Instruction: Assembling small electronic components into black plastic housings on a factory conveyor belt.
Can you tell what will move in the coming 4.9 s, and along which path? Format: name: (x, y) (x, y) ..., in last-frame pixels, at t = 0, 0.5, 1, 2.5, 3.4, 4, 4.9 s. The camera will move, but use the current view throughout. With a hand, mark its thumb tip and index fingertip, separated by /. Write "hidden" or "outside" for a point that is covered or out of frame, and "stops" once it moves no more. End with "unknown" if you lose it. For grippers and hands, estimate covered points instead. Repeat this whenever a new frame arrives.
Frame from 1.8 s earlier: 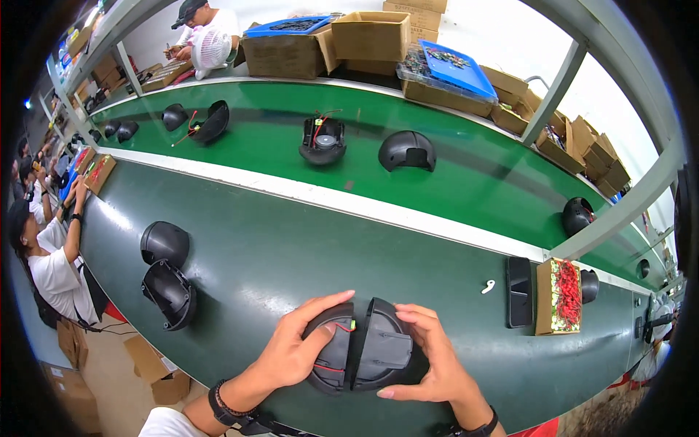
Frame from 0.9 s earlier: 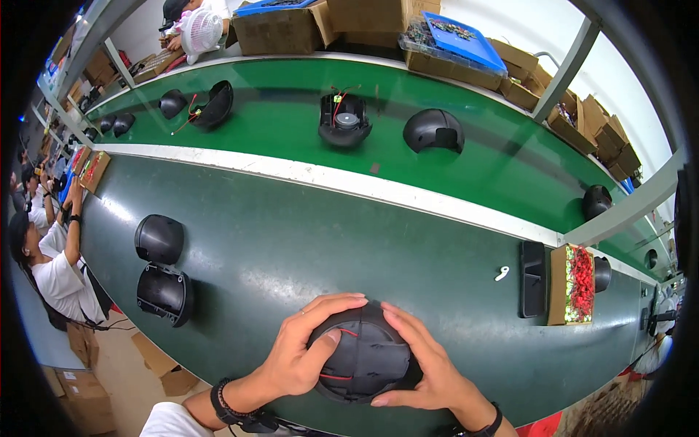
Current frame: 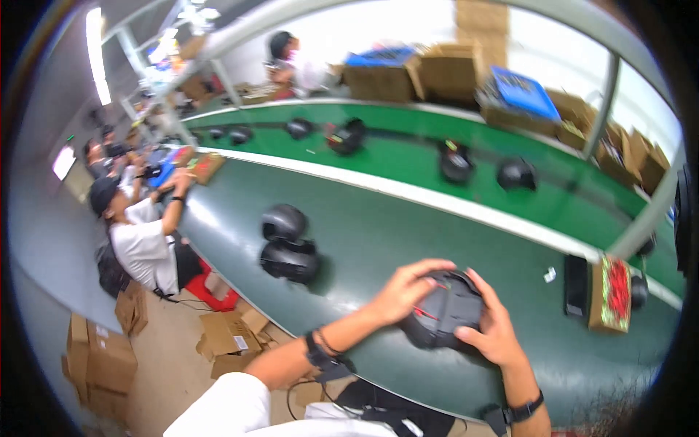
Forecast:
black housing half with speaker and red wires: (427, 309) (384, 280) (358, 198) (329, 192) stops
black plastic cover half: (463, 311) (554, 272) stops
black housing half with speaker and red wires: (455, 163) (455, 163) (455, 163) (477, 286) (448, 294) (451, 290) (453, 296)
left hand: (434, 284)/(450, 266) (361, 257)/(380, 230) (287, 249)/(251, 227) (446, 312)/(437, 240) (428, 308)/(427, 300) (428, 305)/(432, 297) (466, 290)/(480, 254)
right hand: (453, 335)/(469, 271) (418, 328)/(470, 248) (353, 227)/(385, 179) (457, 298)/(505, 246) (437, 313)/(475, 261) (437, 306)/(479, 259) (465, 293)/(472, 262)

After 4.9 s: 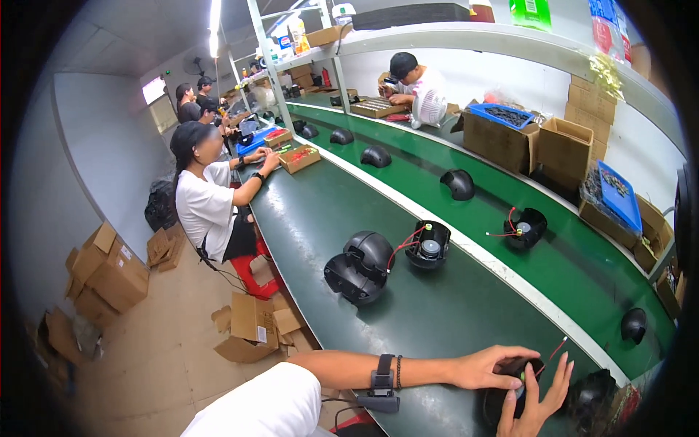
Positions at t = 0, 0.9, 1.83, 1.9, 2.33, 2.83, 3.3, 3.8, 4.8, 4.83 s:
black housing half with speaker and red wires: (513, 391) (512, 353) (491, 368) (485, 367) (487, 371) (486, 387) (496, 392) (494, 372) (489, 334) (493, 339)
black plastic cover half: (633, 324) (633, 324) (648, 342) (641, 340) (648, 303) (531, 399) (533, 401) (508, 354) (507, 365) (511, 369)
left hand: (517, 386)/(540, 355) (510, 367)/(516, 315) (512, 360)/(518, 335) (507, 361)/(510, 340) (509, 364)/(521, 352) (509, 382)/(526, 371) (513, 384)/(531, 376) (520, 359)/(524, 369) (484, 297)/(512, 321) (483, 298)/(515, 324)
right hand: (517, 389)/(536, 363) (502, 386)/(507, 385) (648, 355)/(655, 318) (641, 359)/(649, 326) (650, 303)/(663, 296) (524, 389)/(538, 378) (525, 394)/(530, 387) (500, 346)/(514, 338) (463, 381)/(538, 353) (457, 382)/(538, 355)

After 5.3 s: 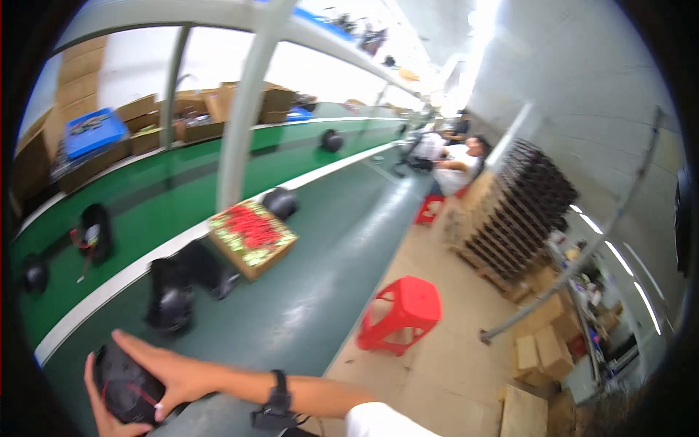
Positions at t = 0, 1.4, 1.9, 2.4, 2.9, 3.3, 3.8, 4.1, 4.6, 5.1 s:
black housing half with speaker and red wires: (118, 386) (73, 244) stops
black plastic cover half: (140, 379) (59, 255) stops
black housing half with speaker and red wires: (95, 232) (95, 232) (95, 232) (95, 232) (167, 199) (152, 245) (148, 402) (151, 396) (160, 415) (163, 420)
left hand: (145, 426)/(99, 351) (132, 254)/(101, 233) unknown
right hand: (173, 419)/(123, 329) (172, 377)/(161, 366) (172, 407)/(158, 391) (187, 413)/(164, 392) (183, 425)/(168, 410) (176, 411)/(156, 392) (170, 420)/(113, 360) (158, 408)/(132, 337) (169, 432)/(128, 372) outside/(124, 400)

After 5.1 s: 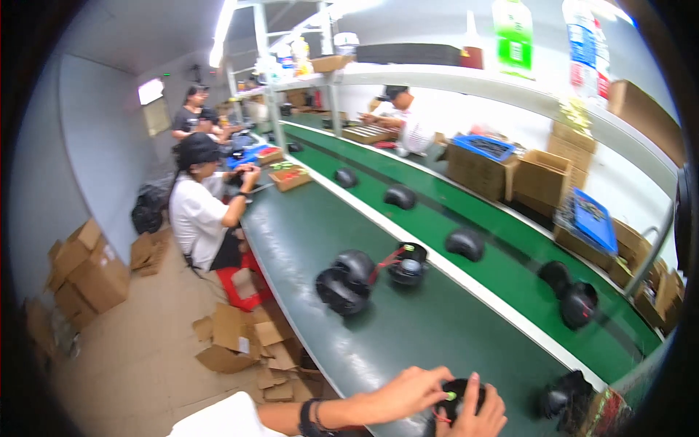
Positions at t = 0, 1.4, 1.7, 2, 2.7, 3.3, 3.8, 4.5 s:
black housing half with speaker and red wires: (461, 402) (494, 379) (513, 373) (515, 376) (516, 379) (510, 384) (526, 376) (555, 340)
left hand: (446, 393)/(448, 380) (445, 410)/(449, 402) (442, 409)/(448, 403) (444, 410)/(448, 404) (444, 404)/(451, 396) (438, 406)/(446, 400) (437, 407)/(456, 393) (480, 371)/(486, 322)
right hand: (442, 408)/(481, 373) (458, 407)/(500, 375) (461, 407)/(497, 376) (461, 405)/(496, 378) (453, 411)/(496, 377) (452, 410)/(497, 377) (462, 401)/(500, 378) (489, 393)/(501, 381)

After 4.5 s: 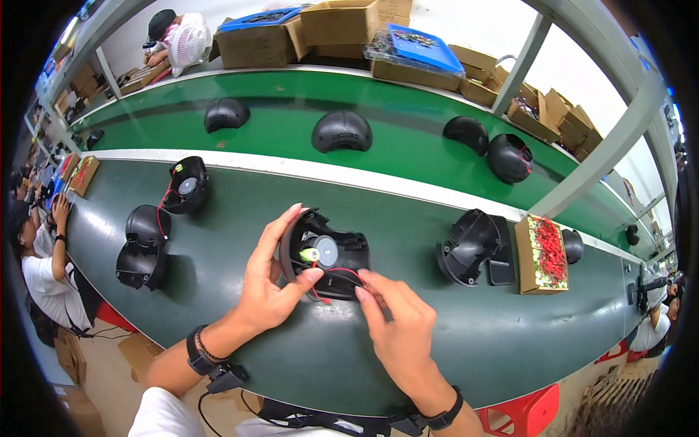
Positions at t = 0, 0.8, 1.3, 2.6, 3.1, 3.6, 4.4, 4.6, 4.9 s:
black housing half with speaker and red wires: (324, 258) (309, 267) (310, 269) (295, 287) (307, 301) (306, 300) (344, 285) (351, 317) (340, 310)
black plastic cover half: (342, 131) (342, 131) (342, 131) (353, 259) (348, 296) (346, 297) (371, 301) (375, 330) (358, 326)
left hand: (322, 275)/(295, 206) (296, 277)/(256, 228) (273, 245)/(292, 234) (312, 265)/(320, 235) (324, 282)/(339, 256) (308, 257)/(337, 252) (293, 243)/(336, 253) (309, 382)/(304, 215) (322, 370)/(347, 269)
right hand: (359, 291)/(364, 272) (322, 319)/(327, 317) (300, 354)/(294, 311) (345, 316)/(381, 248) (331, 358)/(364, 266) (326, 355)/(363, 264) (329, 339)/(400, 252) (342, 366)/(383, 261) (316, 365)/(381, 275)

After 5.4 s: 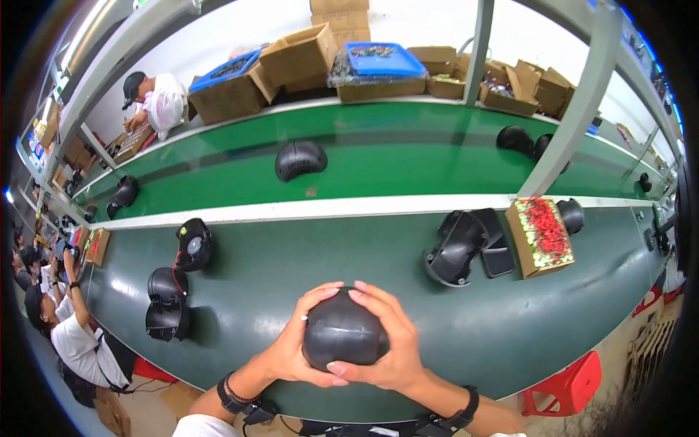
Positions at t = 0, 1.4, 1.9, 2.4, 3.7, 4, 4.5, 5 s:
black housing half with speaker and red wires: (193, 245) (193, 245) (193, 245) (193, 245) (167, 225) (80, 48) (121, 14) (121, 14)
black plastic cover half: (455, 249) (455, 249) (455, 249) (460, 246) (303, 252) stops
black housing half with speaker and red wires: (341, 327) (478, 159) stops
black plastic cover half: (514, 140) (510, 144) (357, 208) (337, 269) (268, 251) stops
black plastic cover half: (355, 333) (485, 160) stops
black plastic cover half: (300, 160) (300, 160) (293, 223) (278, 256) (228, 250) stops
left hand: (342, 386)/(334, 292) (361, 180)/(352, 113) (313, 242)/(285, 193) (352, 298)/(342, 244) (184, 252)/(169, 238) (78, 81)/(70, 61) (117, 58)/(103, 35) (384, 293)/(391, 280)
right hand: (330, 364)/(356, 292) (503, 150)/(504, 129) (375, 252)/(348, 200) (441, 269)/(467, 218) (350, 257)/(358, 232) (346, 256)/(354, 232) (354, 255)/(363, 229) (368, 258)/(370, 230)

